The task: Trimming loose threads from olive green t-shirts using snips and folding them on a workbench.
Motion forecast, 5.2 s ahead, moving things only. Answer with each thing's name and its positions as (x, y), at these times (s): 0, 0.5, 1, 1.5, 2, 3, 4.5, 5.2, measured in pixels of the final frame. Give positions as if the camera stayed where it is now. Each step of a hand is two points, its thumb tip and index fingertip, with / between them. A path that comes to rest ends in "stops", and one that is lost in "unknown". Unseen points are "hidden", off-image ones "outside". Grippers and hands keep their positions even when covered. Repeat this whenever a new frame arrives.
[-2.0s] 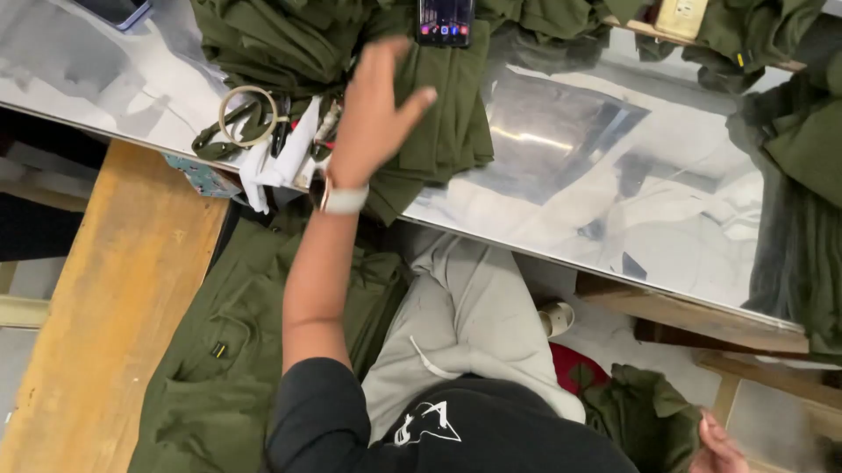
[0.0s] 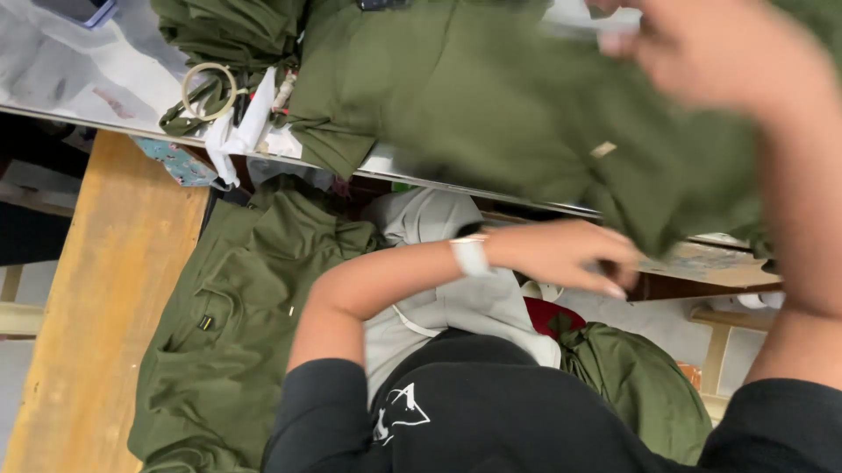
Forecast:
olive green t-shirt: hidden (542, 141) (545, 154) (542, 145) (539, 146) (513, 147) (551, 153) (537, 150)
black thread snips: (241, 105) (241, 105) (241, 105) (241, 105) (241, 105) hidden (510, 80) (451, 42)
left hand: (623, 289)/(624, 278) (406, 193)/(403, 184) (471, 73)/(463, 81) (490, 81)/(494, 73) (484, 76)/(490, 79) (242, 118)/(238, 114) (511, 89)/(495, 82) (458, 51)/(454, 68)

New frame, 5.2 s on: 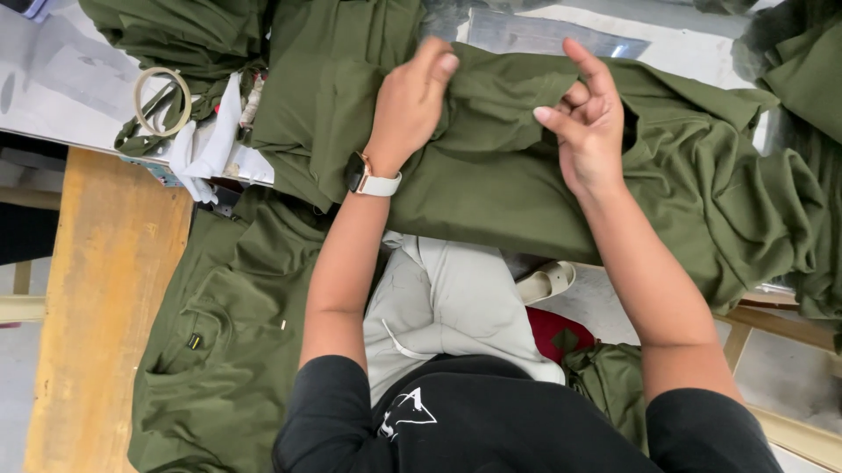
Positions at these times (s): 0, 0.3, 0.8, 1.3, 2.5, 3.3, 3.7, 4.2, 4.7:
olive green t-shirt: (546, 177) (535, 176) (528, 179) (545, 168) (547, 168) (544, 169) stops
black thread snips: (434, 60) (398, 39) (416, 51) (464, 40) (467, 37) (464, 42) (463, 44) (470, 47) (475, 52)
left hand: (449, 58)/(447, 71) (388, 45)/(418, 56) (439, 70)/(416, 52) (476, 75)/(463, 46) (473, 61)/(463, 43) (471, 60)/(462, 43) (470, 61)/(467, 42) (464, 63)/(460, 50) (462, 66)/(460, 50)
right hand: (536, 109)/(569, 44) (538, 107)/(567, 44) (641, 115)/(638, 90) (656, 64)/(658, 64) (662, 50)/(695, 86) (664, 48)/(663, 56) (636, 69)/(661, 66) (643, 103)/(648, 69) (637, 121)/(623, 79)

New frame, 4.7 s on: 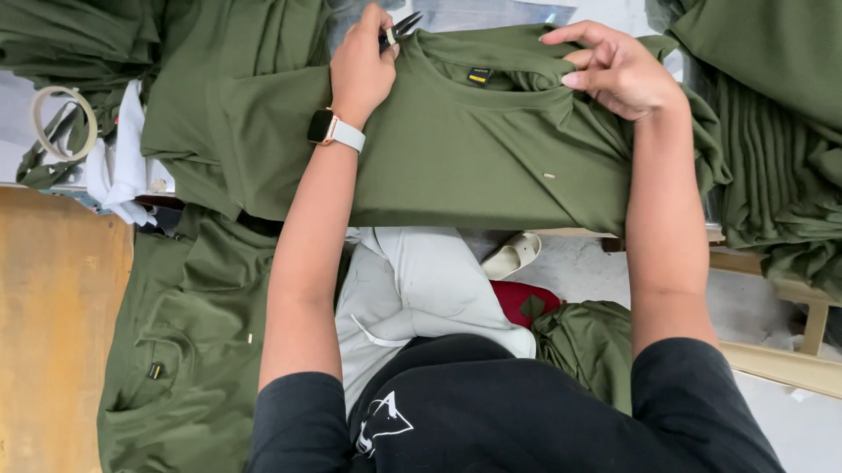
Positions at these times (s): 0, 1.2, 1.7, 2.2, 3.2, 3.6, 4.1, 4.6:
olive green t-shirt: (480, 142) (480, 143) (475, 140) (486, 139) (483, 141) (476, 144) (469, 135) (459, 151)
black thread snips: (399, 30) (435, 17) (539, 90) (513, 100) (524, 109) (418, 24) (403, 193) (392, 199)
left hand: (390, 47)/(385, 31) (454, 49)/(442, 9) (540, 101)/(533, 94) (525, 106)/(501, 99) (529, 115)/(505, 107) (449, 35)/(419, 22) (421, 205)/(395, 188) (410, 205)/(387, 203)
right hand: (564, 82)/(546, 42) (545, 111)/(526, 54) (551, 110)/(529, 51) (553, 108)/(531, 52) (552, 110)/(531, 52) (546, 113)/(529, 52) (559, 203)/(552, 192) (498, 217)/(498, 212)

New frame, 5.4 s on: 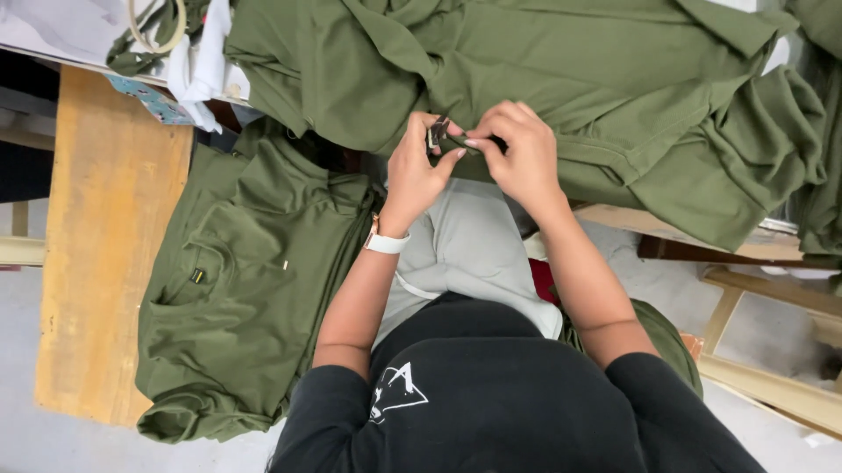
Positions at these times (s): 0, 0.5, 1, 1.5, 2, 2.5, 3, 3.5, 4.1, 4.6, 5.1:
black thread snips: (438, 133) (438, 135) (452, 139) (589, 140) (554, 109) (551, 109) (552, 134) (579, 151) (572, 132) (589, 142) (544, 119)
left hand: (463, 152)/(444, 132) (458, 149)/(445, 132) (476, 142)/(461, 135) (575, 162)/(583, 136) (532, 121)/(550, 110) (514, 122)/(532, 114) (540, 143)/(541, 130) (552, 137)/(579, 141) (559, 126)/(569, 123) (548, 143)/(571, 134) (565, 129)/(538, 104)
right hand: (468, 136)/(473, 138) (475, 150)/(480, 157) (649, 225)/(647, 223) (655, 181)/(660, 175) (627, 164)/(617, 132) (605, 130)/(611, 114) (572, 145)/(574, 140) (574, 146)/(592, 155) stops

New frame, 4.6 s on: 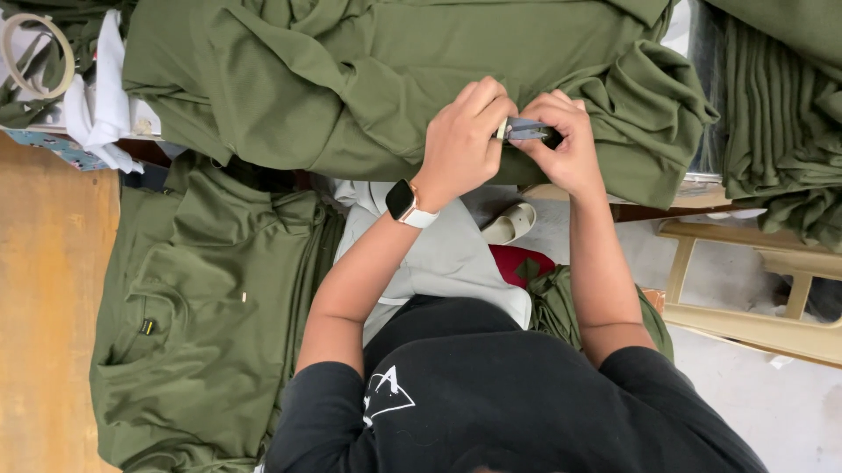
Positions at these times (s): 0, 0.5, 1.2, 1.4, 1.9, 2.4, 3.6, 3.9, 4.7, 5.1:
olive green t-shirt: (460, 81) (461, 84) (461, 82) (462, 77) (466, 69) (472, 55) (468, 61) (465, 52) stops
black thread snips: (520, 130) (471, 114) (502, 130) (505, 129) (523, 124) (527, 123) (527, 106) (533, 116) stops
left hand: (481, 136)/(501, 124) (492, 121)/(464, 99) (511, 141)/(483, 134) (508, 141)/(487, 133) (506, 122)/(516, 114) (501, 112)/(510, 114) (511, 114)/(521, 102) (506, 114)/(522, 111) stops
right hand: (513, 135)/(520, 142) (512, 134)/(522, 141) (512, 133)/(520, 134) (509, 135)/(522, 134) (525, 118)/(535, 116) (529, 117)/(535, 117) (528, 116)/(530, 104) (537, 112)/(547, 109) (537, 117)/(542, 111) (534, 119)/(545, 117)

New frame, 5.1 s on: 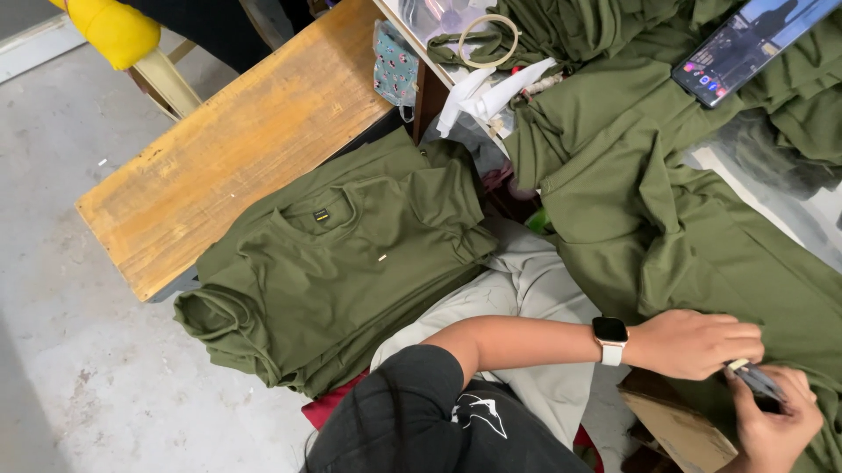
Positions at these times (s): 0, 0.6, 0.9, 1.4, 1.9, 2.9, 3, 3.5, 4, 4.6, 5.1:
olive green t-shirt: (721, 279) (719, 278) (716, 277) (723, 275) (720, 297) (715, 298) (714, 297) (709, 296) (715, 295) (715, 289) (734, 297)
black thread snips: (753, 376) (754, 361) (748, 369) (735, 348) (730, 346) (740, 365) (742, 362) (740, 361) (744, 361) (754, 364) (702, 273)
left hand: (724, 345)/(743, 359) (733, 353)/(748, 354) (728, 354)/(744, 357) (733, 356)/(740, 349) (731, 366)/(721, 340) (739, 372)/(716, 351) (742, 371)/(717, 352) (740, 369)/(714, 349) (740, 373)/(722, 350) (751, 362)/(731, 345) (669, 286)/(689, 260)
right hand: (731, 369)/(745, 377) (734, 370)/(748, 371) (732, 367)/(745, 373) (727, 366)/(739, 381) (729, 362)/(735, 372) (726, 371)/(728, 373) (727, 370)/(729, 374) (728, 368)/(728, 374) (730, 366)/(730, 373) (733, 362)/(743, 371) (823, 389)/(831, 399)

